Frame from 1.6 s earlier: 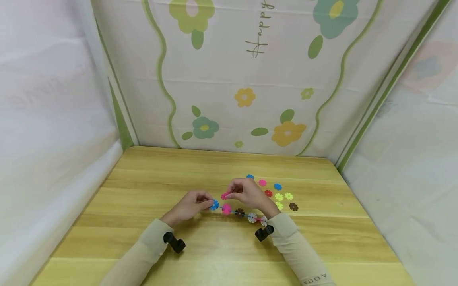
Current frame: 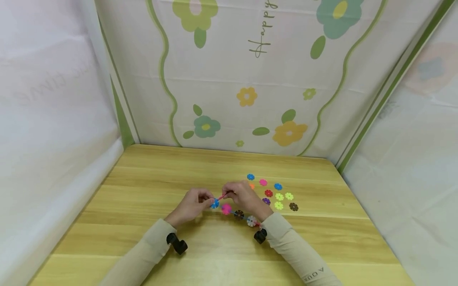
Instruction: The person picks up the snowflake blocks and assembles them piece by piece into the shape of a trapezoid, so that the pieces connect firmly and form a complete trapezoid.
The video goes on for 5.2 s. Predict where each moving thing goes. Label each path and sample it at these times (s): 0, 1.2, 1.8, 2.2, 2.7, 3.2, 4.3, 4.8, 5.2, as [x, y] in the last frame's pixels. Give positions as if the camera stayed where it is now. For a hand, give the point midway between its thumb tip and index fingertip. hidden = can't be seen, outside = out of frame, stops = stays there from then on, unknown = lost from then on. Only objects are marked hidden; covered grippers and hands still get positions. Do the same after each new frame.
pink snowflake block: [222, 196] [222, 201] [219, 204] [217, 207] [217, 207] [218, 202] [219, 201] [219, 201] [216, 204]
orange snowflake block: [252, 186] [252, 186] [252, 186] [250, 188] [250, 190] [227, 193] [224, 197] [223, 199] [221, 202]
right hand: [223, 198] [228, 202] [251, 188] [249, 190] [251, 190] [229, 194] [226, 199] [228, 199] [263, 198]

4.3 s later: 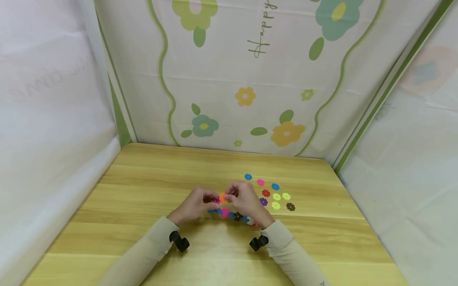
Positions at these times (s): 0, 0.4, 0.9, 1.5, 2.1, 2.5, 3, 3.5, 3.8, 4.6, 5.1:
purple snowflake block: [263, 202] [263, 202] [263, 202] [262, 201] [246, 192] [231, 194] [228, 195] [223, 198] stops
right hand: [224, 198] [226, 199] [260, 197] [264, 203] [247, 194] [231, 196] [227, 199] [223, 199] [224, 200] [247, 176] [249, 181]

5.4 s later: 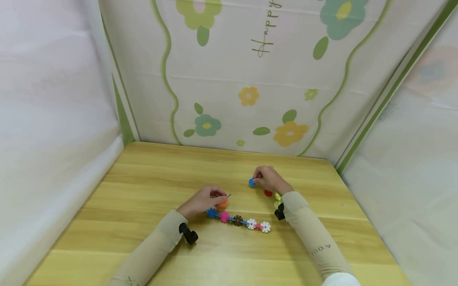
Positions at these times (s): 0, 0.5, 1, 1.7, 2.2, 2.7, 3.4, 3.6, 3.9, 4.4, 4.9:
blue snowflake block: [253, 183] [247, 184] [236, 191] [233, 197] [232, 196] [233, 197] [234, 196] [233, 195] [230, 194] stops
pink snowflake block: [264, 182] [264, 182] [264, 182] [264, 182] [264, 182] [263, 182] [259, 186] [253, 189] [243, 193] [237, 194] [236, 195]
right hand: [254, 182] [248, 186] [236, 191] [235, 196] [262, 180] [263, 184] [260, 188] [254, 192] [244, 197] [238, 198] [236, 197]

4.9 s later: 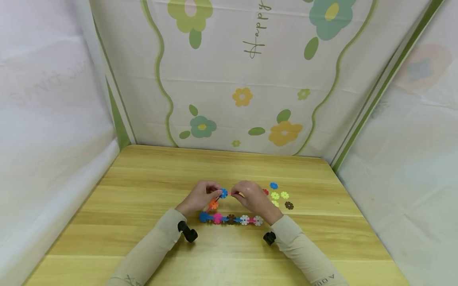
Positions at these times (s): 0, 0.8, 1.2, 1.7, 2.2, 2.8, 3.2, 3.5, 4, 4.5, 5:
red snowflake block: [266, 192] [264, 192] [264, 191] [266, 189] [267, 188] [247, 191] [237, 193] [235, 194] stops
right hand: [231, 197] [245, 192] [264, 192] [265, 193] [268, 191] [248, 192] [239, 194] [237, 195] [234, 195] [251, 191] [273, 203]

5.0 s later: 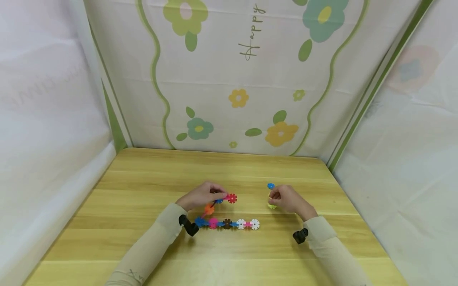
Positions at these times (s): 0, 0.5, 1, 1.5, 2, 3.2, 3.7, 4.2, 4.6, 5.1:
multicolored snowflake block chain: [227, 223] [227, 223] [227, 224] [227, 223] [227, 223] [227, 223] [227, 225] [224, 222] [221, 218] [220, 216]
orange snowflake block: [209, 210] [209, 210] [209, 209] [208, 209] [208, 209] [209, 208] [208, 210] [204, 211] [200, 205] [200, 203]
purple snowflake block: hidden [213, 204] [213, 204] [213, 204] [212, 204] [213, 203] [209, 204] [206, 204] [203, 198] [202, 198]
blue snowflake block: [218, 199] [219, 201] [220, 201] [219, 200] [219, 200] [219, 200] [217, 201] [209, 197] [205, 191] [205, 192]
red snowflake block: [231, 196] [231, 197] [233, 197] [232, 196] [231, 196] [231, 197] [229, 201] [220, 193] [215, 187] hidden
yellow snowflake block: [271, 206] [272, 205] [259, 202] [244, 197] [240, 196] [238, 198] [238, 198] [229, 188] [225, 182] [227, 185]
yellow snowflake block: [272, 195] [272, 195] [272, 195] [272, 195] [272, 195] [272, 195] [272, 195] [272, 195] [271, 195] [259, 189]
right hand: [270, 203] [273, 208] [261, 202] [246, 199] [242, 199] [240, 201] [248, 198] [277, 197] [273, 200] [262, 190]

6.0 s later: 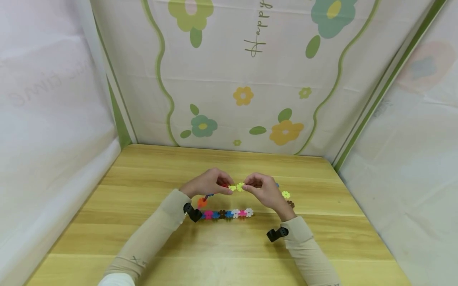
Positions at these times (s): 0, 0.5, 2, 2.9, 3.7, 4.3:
blue snowflake block: [277, 185] [277, 185] [274, 184] [270, 187] [246, 191] [241, 190]
right hand: [243, 187] [237, 189] [275, 187] [273, 188] [247, 195] [242, 196]

